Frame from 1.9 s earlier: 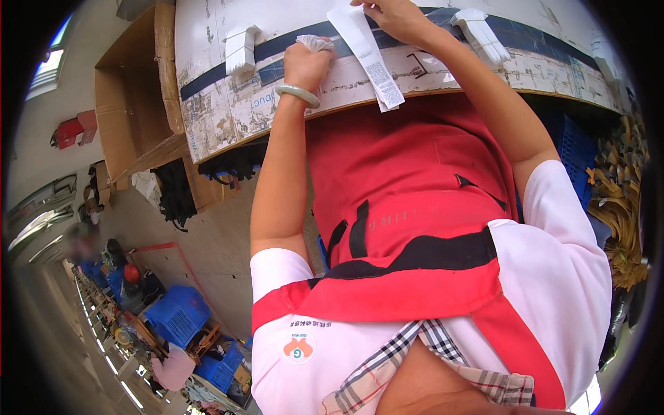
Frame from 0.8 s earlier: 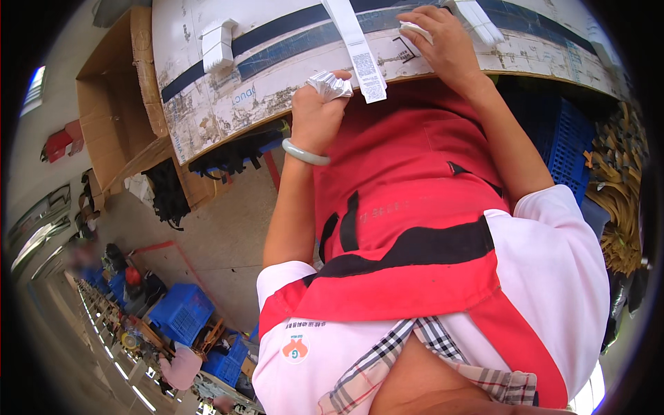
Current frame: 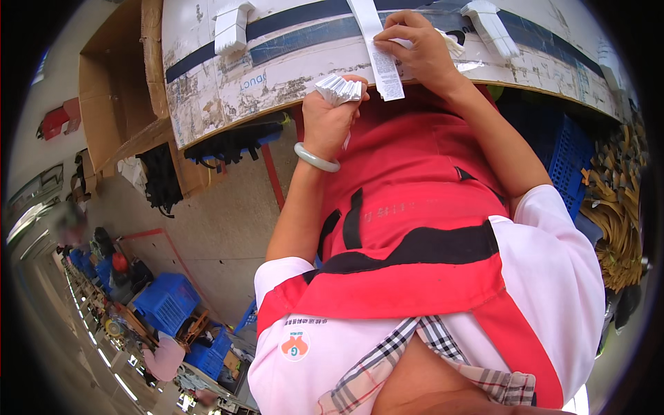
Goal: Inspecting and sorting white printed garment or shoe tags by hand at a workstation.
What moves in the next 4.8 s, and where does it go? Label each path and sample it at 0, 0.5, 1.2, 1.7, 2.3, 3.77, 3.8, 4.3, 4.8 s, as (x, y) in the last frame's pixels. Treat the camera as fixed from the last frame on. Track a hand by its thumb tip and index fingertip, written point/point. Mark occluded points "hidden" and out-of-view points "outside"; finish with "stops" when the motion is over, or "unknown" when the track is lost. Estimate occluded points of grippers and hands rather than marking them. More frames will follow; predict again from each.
bundle of white printed tags: (339, 90) (333, 84) (329, 96) (335, 95) (335, 87) (341, 96) (341, 94) (310, 101) (275, 115)
white printed tag: (378, 44) (367, 75) (366, 98) (365, 129) hidden hidden hidden hidden hidden
white printed tag: hidden (366, 47) (366, 47) (366, 47) (375, 73) (353, 132) (350, 134) hidden hidden
white printed tag: hidden hidden hidden hidden hidden (310, 62) (310, 62) (286, 71) (279, 79)
left hand: (366, 90)/(365, 82) (348, 76)/(348, 65) (359, 95)/(355, 82) (346, 84)/(370, 89) (363, 85)/(355, 71) (366, 94)/(371, 89) (366, 93)/(370, 88) (334, 100)/(333, 93) (300, 101)/(287, 85)
right hand: (382, 45)/(377, 35) (379, 61)/(373, 52) (374, 85)/(369, 80) (367, 94)/(368, 96) (380, 55)/(376, 48) (372, 53)/(368, 48) (374, 42)/(370, 36) (304, 65)/(302, 54) (322, 79)/(318, 83)

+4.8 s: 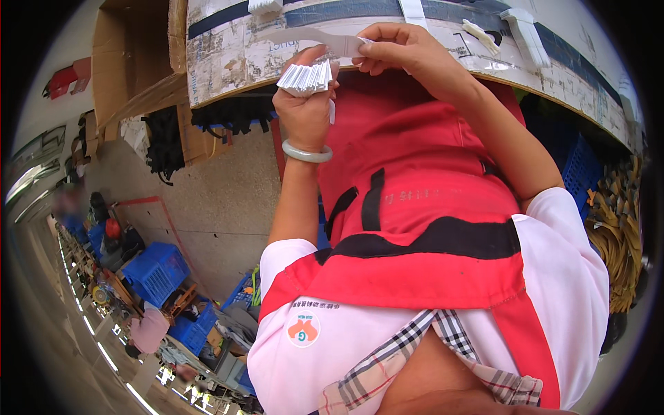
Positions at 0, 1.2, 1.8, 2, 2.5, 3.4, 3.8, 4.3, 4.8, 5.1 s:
bundle of white printed tags: (306, 78) (342, 71) (351, 75) (348, 73) (361, 68) (370, 41) (364, 47) (366, 52) (369, 55) (373, 61)
white printed tag: (322, 38) (389, 84) (393, 90) (392, 121) (374, 108) hidden hidden hidden hidden hidden
white printed tag: hidden hidden (408, 25) (408, 25) (398, 34) (403, 55) (404, 66) (407, 71) (412, 92) (402, 97)
left hand: (335, 68)/(323, 50) (370, 74)/(367, 59) (375, 78)/(374, 66) (371, 66)/(379, 68) (385, 68)/(388, 63) (391, 49)/(396, 39) (393, 55)/(393, 43) (398, 55)/(395, 46) (399, 58)/(400, 56) (389, 51)/(414, 62)
right hand: (364, 47)/(357, 53) (392, 63)/(388, 56) (395, 66)/(395, 67) (398, 101)/(395, 103) (407, 27)/(405, 19) (413, 38)/(406, 27) (413, 42)/(406, 35) (414, 48)/(408, 43) (418, 63)/(415, 66) (402, 60)/(398, 60)

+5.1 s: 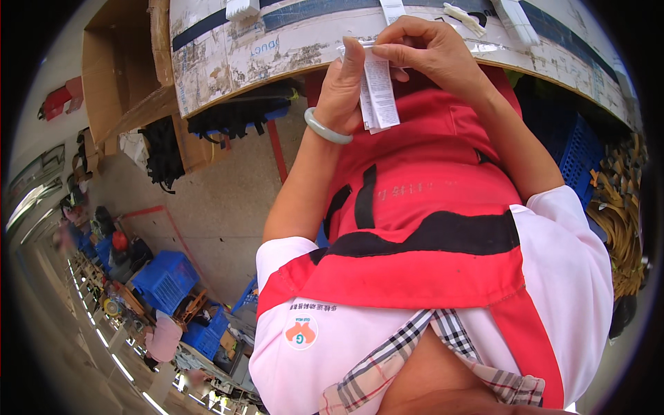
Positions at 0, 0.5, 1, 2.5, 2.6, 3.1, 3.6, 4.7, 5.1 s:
white printed tag: (381, 89) (363, 101) (371, 104) hidden hidden hidden hidden hidden hidden
white printed tag: (393, 11) (393, 11) (393, 11) (388, 73) (401, 84) (380, 92) hidden hidden hidden
white printed tag: hidden hidden hidden (394, 13) (394, 13) (397, 19) (389, 38) (388, 61) (411, 104)
left hand: (365, 44)/(394, 52) (367, 58)/(375, 58) (379, 56)/(381, 55) (381, 61)/(380, 52) (380, 58)/(382, 54) (386, 58)/(392, 57) (377, 51)/(374, 34) (381, 58)/(378, 45) (376, 51)/(382, 52)
right hand: (380, 51)/(377, 52) (444, 15)/(446, 3) (431, 10)/(431, 2) (398, 53)/(394, 47) (404, 57)/(400, 56) (396, 19)/(390, 12) (410, 45)/(400, 35) (399, 49)/(393, 45) (408, 75)/(408, 78)

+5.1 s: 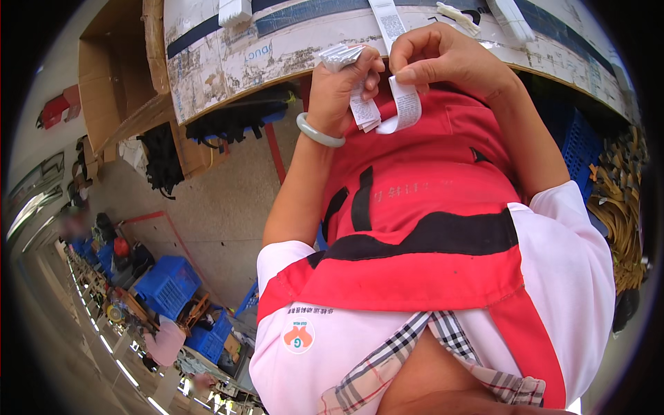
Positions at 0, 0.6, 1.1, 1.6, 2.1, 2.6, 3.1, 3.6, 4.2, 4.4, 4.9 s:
bundle of white printed tags: (341, 59) (361, 61) (340, 50) (341, 53) (342, 56) (344, 54) (354, 61) (342, 52) (343, 55) (341, 55) (349, 56)
white printed tag: (405, 106) (373, 98) hidden hidden hidden hidden hidden hidden hidden hidden hidden
white printed tag: (387, 21) (390, 20) (376, 54) (378, 59) (378, 64) (387, 80) (372, 101) hidden hidden hidden hidden
white printed tag: hidden hidden (383, 11) (383, 11) (383, 11) (383, 11) (383, 11) (393, 32) (381, 61) (383, 63) (384, 89)
left hand: (369, 53)/(375, 54) (382, 61)/(390, 53) (371, 49)/(366, 37) (375, 49)/(370, 42) (374, 52)/(371, 45) (374, 54)/(374, 52) (382, 65)/(385, 61) (374, 50)/(364, 38) (374, 52)/(371, 43) (373, 52)/(370, 44) (366, 47)/(384, 52)
right hand: (402, 77)/(402, 80) (384, 5)/outside (387, 35)/(383, 30) (387, 44)/(381, 39) (388, 48)/(383, 48) (388, 58)/(388, 59) (383, 50)/(377, 48) (390, 18)/(390, 14) (391, 45)/(387, 39) (388, 47)/(382, 44) (380, 59)/(380, 58)

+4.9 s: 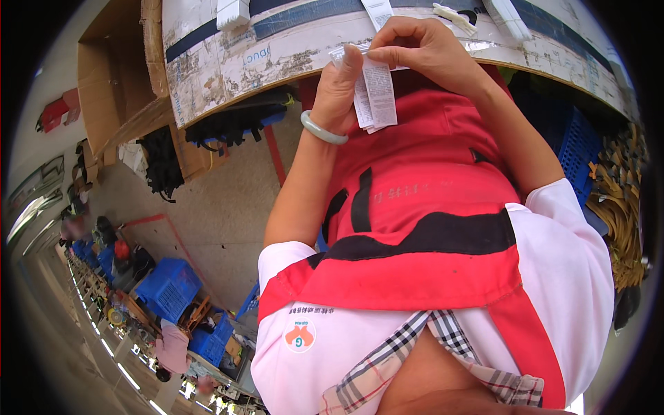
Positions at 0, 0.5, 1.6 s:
white printed tag: (380, 91) (372, 104) hidden
white printed tag: (378, 13) (386, 22) (379, 67)
left hand: (362, 49)/(380, 54) (386, 67)/(389, 60) (370, 52)/(369, 46)
right hand: (376, 61)/(376, 60) (381, 7)/outside (385, 46)/(385, 44)

